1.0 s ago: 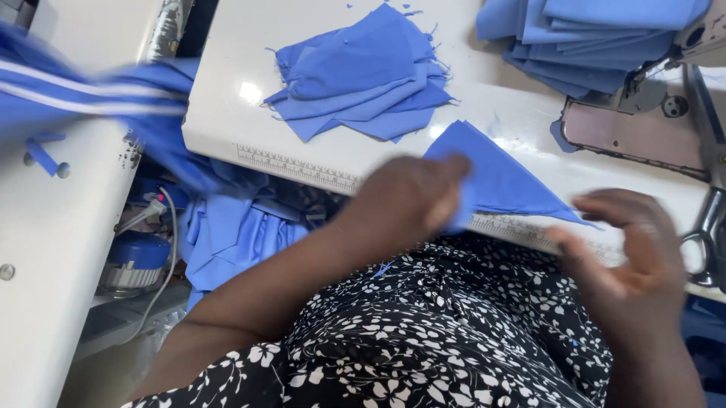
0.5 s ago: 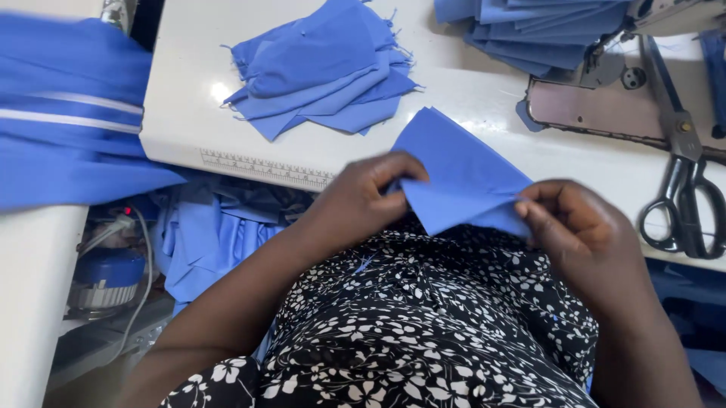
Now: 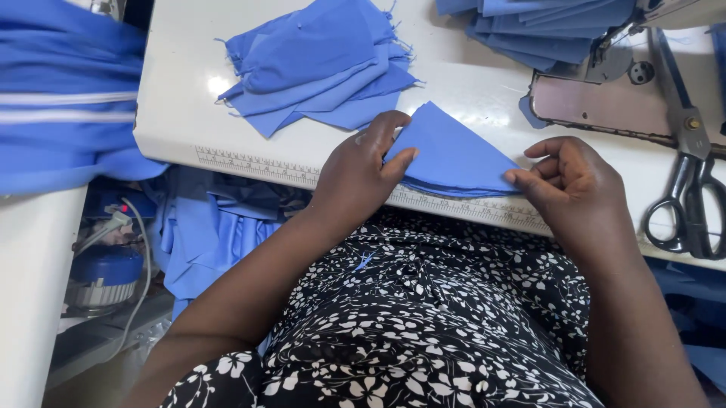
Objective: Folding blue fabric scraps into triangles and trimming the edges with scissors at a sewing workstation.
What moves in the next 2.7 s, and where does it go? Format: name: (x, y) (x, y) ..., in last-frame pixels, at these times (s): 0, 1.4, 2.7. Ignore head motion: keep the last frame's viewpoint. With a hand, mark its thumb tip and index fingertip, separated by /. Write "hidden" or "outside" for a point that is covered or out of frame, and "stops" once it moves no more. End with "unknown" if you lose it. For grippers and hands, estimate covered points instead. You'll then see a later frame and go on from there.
blue triangular fabric piece: (309, 49) (305, 49) (464, 207)
left hand: (413, 154)/(406, 123) (274, 67)/(253, 54) (430, 181)/(424, 185)
right hand: (509, 177)/(525, 160) (560, 173)/(571, 178) (524, 253)/(518, 266)

